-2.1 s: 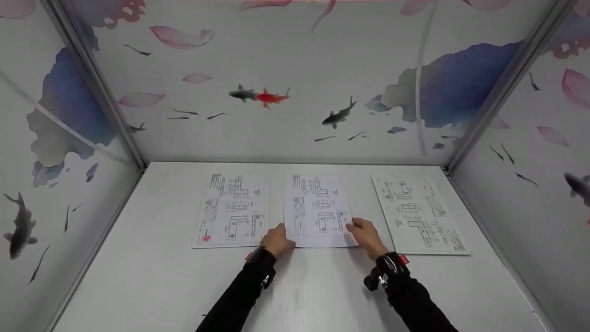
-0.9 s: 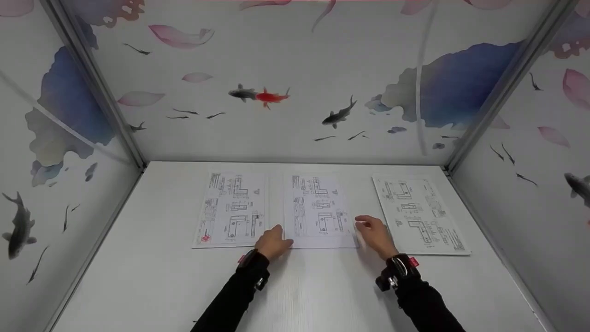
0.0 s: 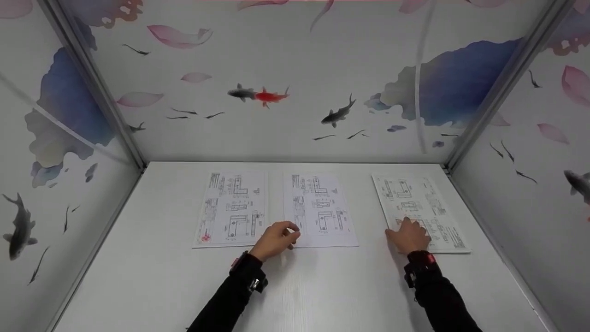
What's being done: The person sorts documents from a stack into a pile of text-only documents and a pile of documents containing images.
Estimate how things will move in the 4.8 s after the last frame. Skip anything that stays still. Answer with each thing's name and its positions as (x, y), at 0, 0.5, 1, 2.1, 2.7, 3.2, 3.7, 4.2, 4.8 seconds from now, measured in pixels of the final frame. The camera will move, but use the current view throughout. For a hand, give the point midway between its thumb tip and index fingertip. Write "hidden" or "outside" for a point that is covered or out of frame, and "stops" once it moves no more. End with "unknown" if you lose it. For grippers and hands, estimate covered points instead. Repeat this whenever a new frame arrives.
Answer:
white technical drawing document: (419, 212) (420, 211) (420, 210) (421, 208) (390, 190) (359, 185) (316, 186) (303, 188) (298, 183)
left hand: (304, 233) (307, 234) (308, 236) (312, 241) (314, 238) (316, 221) (313, 203) (310, 201) (303, 205)
right hand: (397, 229) (399, 226) (407, 224) (405, 220) (388, 211) (365, 211) (333, 218) (320, 222) (312, 225)

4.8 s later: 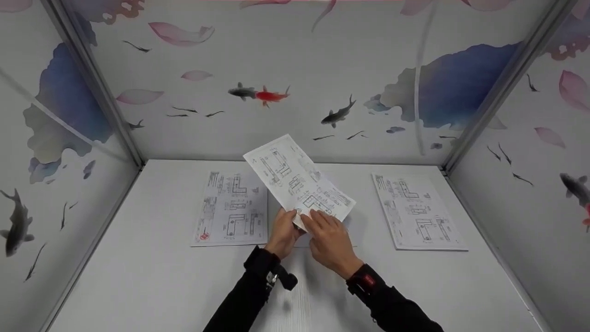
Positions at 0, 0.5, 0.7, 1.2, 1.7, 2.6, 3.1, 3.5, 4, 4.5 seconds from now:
white technical drawing document: (298, 183) (302, 193) (305, 196) (303, 195) (309, 188) (285, 191) (262, 195) (244, 200) (230, 199) (233, 200)
left hand: (302, 205) (291, 207) (287, 207) (284, 207) (291, 218) (263, 215) (236, 218) (216, 220) (199, 219) (201, 219)
right hand: (311, 225) (336, 207) (335, 211) (329, 213) (333, 207) (311, 215) (294, 219) (283, 222) (269, 226) (271, 229)

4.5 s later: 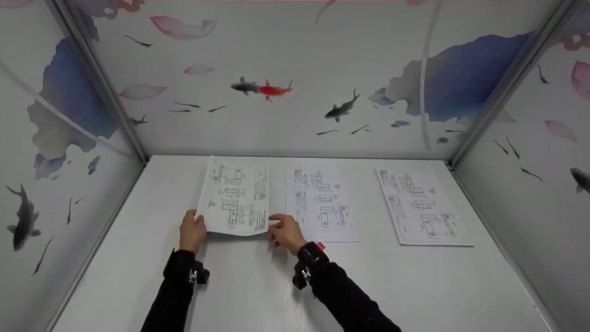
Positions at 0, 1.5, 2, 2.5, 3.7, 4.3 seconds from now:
left hand: (205, 214) (205, 230) (202, 235) (205, 235) (254, 218) (268, 219)
right hand: (274, 225) (274, 232) (273, 234) (276, 233) (314, 219) (362, 212)

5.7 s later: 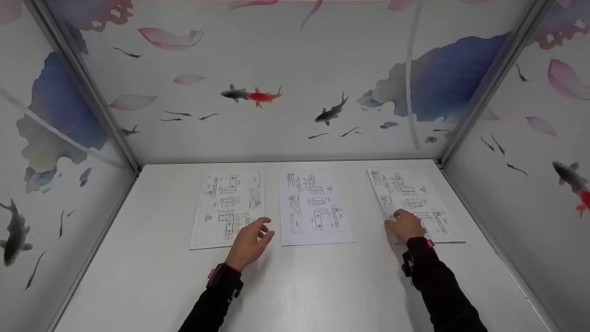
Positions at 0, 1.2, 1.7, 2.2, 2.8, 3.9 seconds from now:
white technical drawing document: (415, 204) (417, 203) (414, 205) (415, 203) (411, 199) (354, 182)
left hand: (279, 227) (280, 236) (279, 238) (280, 238) (287, 238) (295, 235)
right hand: (393, 220) (408, 208) (391, 217) (397, 219) (397, 210) (359, 202)

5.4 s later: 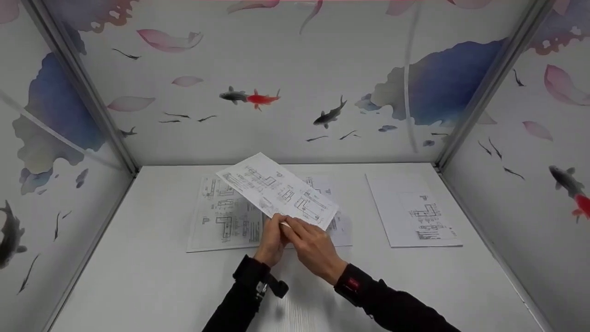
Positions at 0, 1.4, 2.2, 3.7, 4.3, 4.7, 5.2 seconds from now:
white technical drawing document: (278, 192) (295, 205) (302, 190) (305, 196) (311, 202) (311, 207) (312, 208)
left hand: (294, 213) (281, 213) (286, 213) (284, 226) (288, 229) (287, 234) (287, 234)
right hand: (292, 232) (329, 206) (335, 201) (342, 207) (348, 215) (350, 223) (352, 228)

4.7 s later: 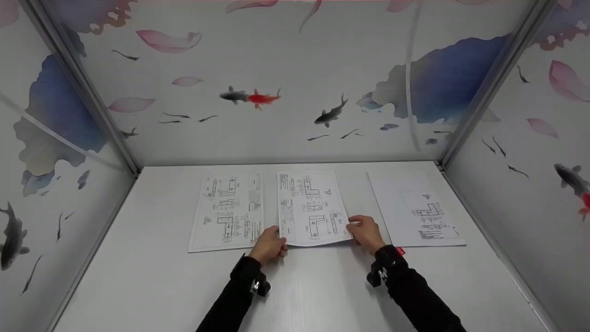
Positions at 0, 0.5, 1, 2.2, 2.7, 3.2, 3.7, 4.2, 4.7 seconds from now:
left hand: (289, 234) (289, 234) (286, 235) (289, 246) (289, 247) (288, 245) (291, 245) (289, 229) (292, 229)
right hand: (351, 223) (353, 227) (354, 227) (349, 238) (349, 237) (349, 236) (355, 226) (394, 225) (395, 227)

